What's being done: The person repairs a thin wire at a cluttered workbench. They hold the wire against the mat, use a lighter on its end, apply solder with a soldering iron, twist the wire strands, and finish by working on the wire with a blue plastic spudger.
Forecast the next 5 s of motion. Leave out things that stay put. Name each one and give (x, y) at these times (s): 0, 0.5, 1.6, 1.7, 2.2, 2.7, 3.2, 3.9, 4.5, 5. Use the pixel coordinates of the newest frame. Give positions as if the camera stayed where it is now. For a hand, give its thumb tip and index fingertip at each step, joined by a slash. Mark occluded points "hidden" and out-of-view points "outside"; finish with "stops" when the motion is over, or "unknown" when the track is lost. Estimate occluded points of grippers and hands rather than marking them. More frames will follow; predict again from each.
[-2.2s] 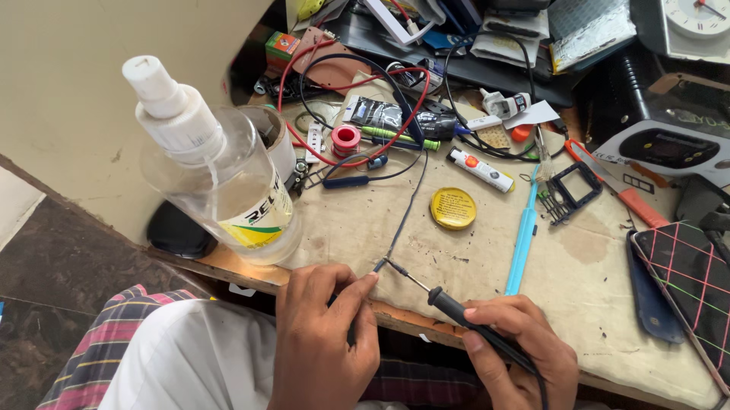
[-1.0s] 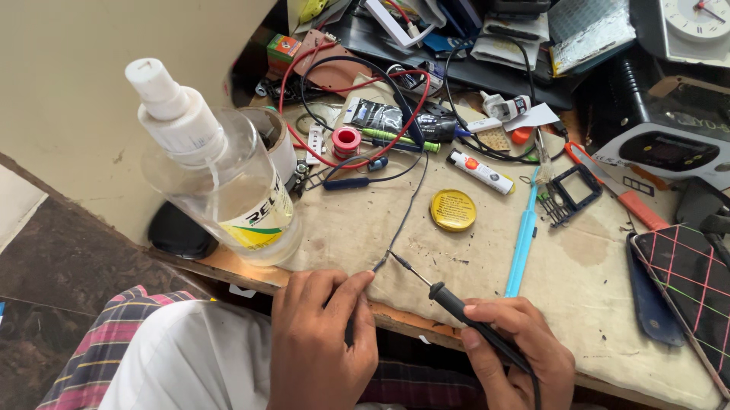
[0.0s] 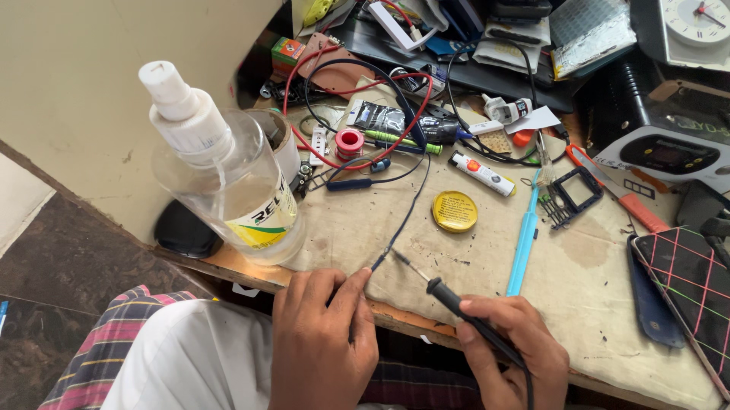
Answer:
black soldering iron: (452, 301) (446, 310) (453, 314) (456, 309) (453, 312) (450, 313) (448, 311) (448, 309) (482, 305) (650, 319)
thin blue earphone wire: (408, 215) (407, 217) (406, 218) (406, 218) (405, 217) (407, 217) (406, 220) (408, 218) (418, 214) (426, 211)
right hand: (462, 325)/(467, 305) (456, 333)/(461, 314) (470, 333)/(476, 315) (473, 331)/(478, 313) (469, 335)/(474, 318) (464, 336)/(469, 317) (462, 335)/(465, 317) (461, 332)/(465, 311) (486, 331)/(494, 318) (614, 337)/(634, 323)

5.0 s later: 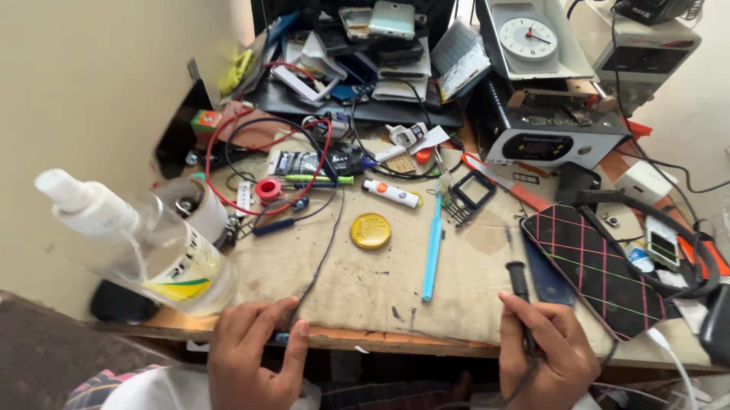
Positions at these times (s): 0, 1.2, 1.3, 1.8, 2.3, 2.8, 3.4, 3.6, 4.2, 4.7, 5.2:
black soldering iron: (519, 285) (492, 275) (488, 282) (478, 285) stops
thin blue earphone wire: (332, 237) (330, 240) (328, 241) (326, 245) (320, 235) (317, 236) (312, 238) (313, 238) (316, 239) stops
left hand: (300, 319)/(291, 298) (288, 319)/(278, 318) (300, 329)/(285, 315) (304, 312)/(292, 300) (284, 293)/(281, 291) (286, 292)/(268, 265) (302, 289)/(283, 268) (304, 287)/(276, 259) (259, 294)/(262, 295) (254, 296)/(271, 314) (261, 295)/(276, 314)
right hand: (506, 307)/(513, 291) (499, 327)/(479, 277) (511, 325)/(485, 278) (491, 305)/(498, 282) (329, 340)/(331, 309) (294, 362)/(305, 302) (322, 331)/(332, 294) (326, 332)/(333, 296) (337, 326)/(336, 303) (342, 325)/(340, 308) (343, 327)/(342, 310)

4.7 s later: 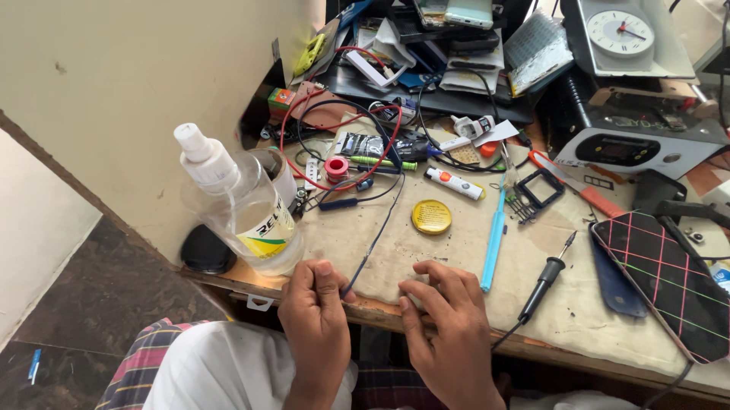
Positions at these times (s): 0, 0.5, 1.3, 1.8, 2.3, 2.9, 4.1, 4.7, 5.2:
left hand: (325, 262)/(337, 282) (332, 262)/(341, 283) (339, 263)/(345, 271) (340, 266)/(345, 266) (342, 268)/(343, 268) stops

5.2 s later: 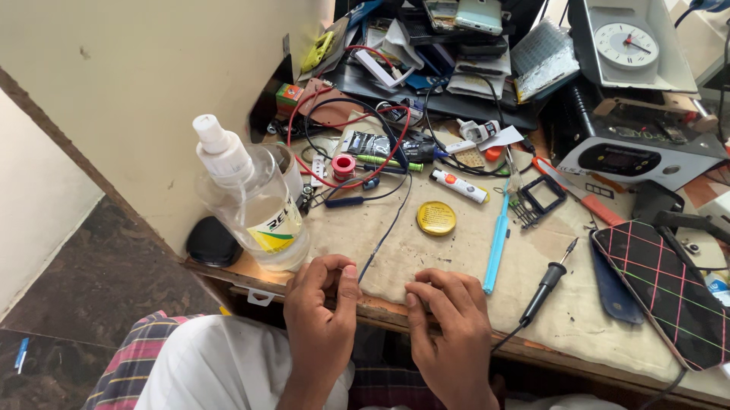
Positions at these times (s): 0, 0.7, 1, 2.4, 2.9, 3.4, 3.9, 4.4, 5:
white and orange lighter: (459, 186) (459, 186) (459, 186) (451, 179) (455, 238) (430, 266) (398, 275) (348, 332) (350, 331)
thin blue earphone wire: (394, 220) (396, 218) (396, 218) (397, 216) (396, 225) (394, 216) (383, 219) (364, 241) (360, 242)
left hand: (352, 268)/(351, 267) (353, 268)/(352, 268) (354, 269)/(351, 267) (350, 271)/(352, 272) (350, 266)/(351, 265) (360, 272)/(356, 253) (344, 282)/(333, 246) (305, 345)/(293, 304) (294, 352)/(283, 314)
right hand: (411, 295)/(412, 288) (413, 293)/(412, 286) (413, 293)/(413, 286) (454, 192)/(453, 167) (450, 251)/(436, 238) (443, 264)/(413, 277) (389, 277)/(400, 298) (356, 311)/(346, 352) (356, 309)/(341, 348)

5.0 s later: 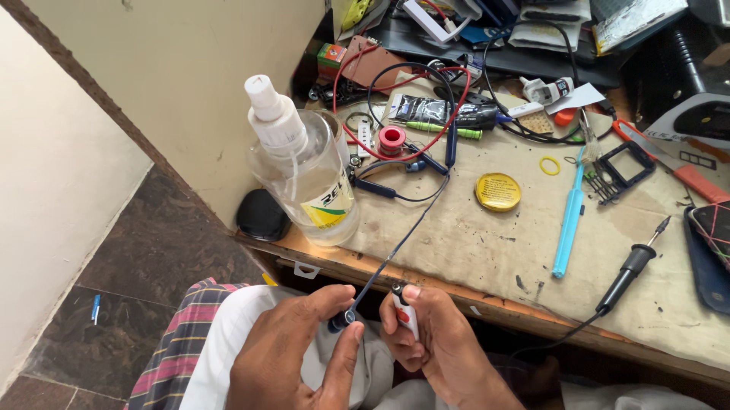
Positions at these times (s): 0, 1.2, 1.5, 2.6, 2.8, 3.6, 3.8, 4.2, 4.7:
white and orange lighter: (406, 312) (404, 294) (407, 306) (434, 276) (437, 272) (573, 190) (492, 173) (479, 163) (479, 163)
left hand: (351, 333)/(340, 295) (351, 329)/(339, 287) (349, 330)/(339, 291) (343, 343)/(354, 318) (347, 342)/(356, 318) (369, 333)/(363, 317) (367, 335)/(364, 321) (363, 333)/(355, 305) (356, 328)/(351, 293)
right hand: (412, 290)/(396, 329) (407, 266)/(388, 300) (401, 282)/(392, 320) (407, 278)/(430, 262) (408, 275)/(433, 261) (566, 199)/(582, 188) (505, 198)/(510, 180) (453, 247)/(447, 229) (472, 245)/(469, 233)

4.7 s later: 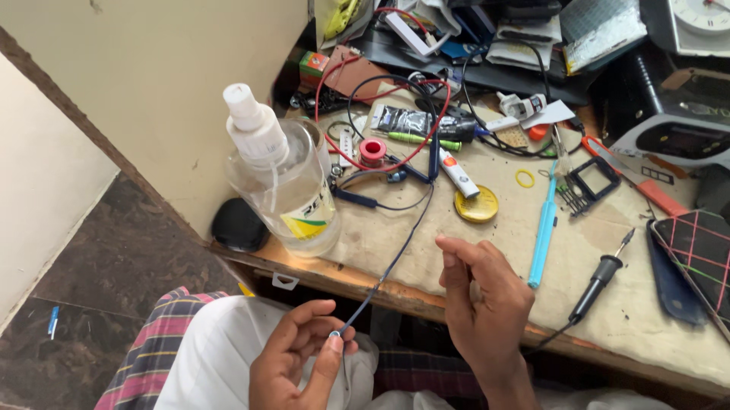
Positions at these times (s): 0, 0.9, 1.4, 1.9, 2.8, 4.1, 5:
thin blue earphone wire: (413, 229) (403, 230) hidden hidden (414, 237) (425, 230) (440, 244)
left hand: (336, 341)/(331, 305) (333, 351)/(336, 326) unknown
right hand: (452, 256)/(449, 245) (722, 303)/(649, 289) outside outside/(646, 287) (479, 257)/(479, 259) (482, 253)/(481, 255) (473, 261)/(475, 260)

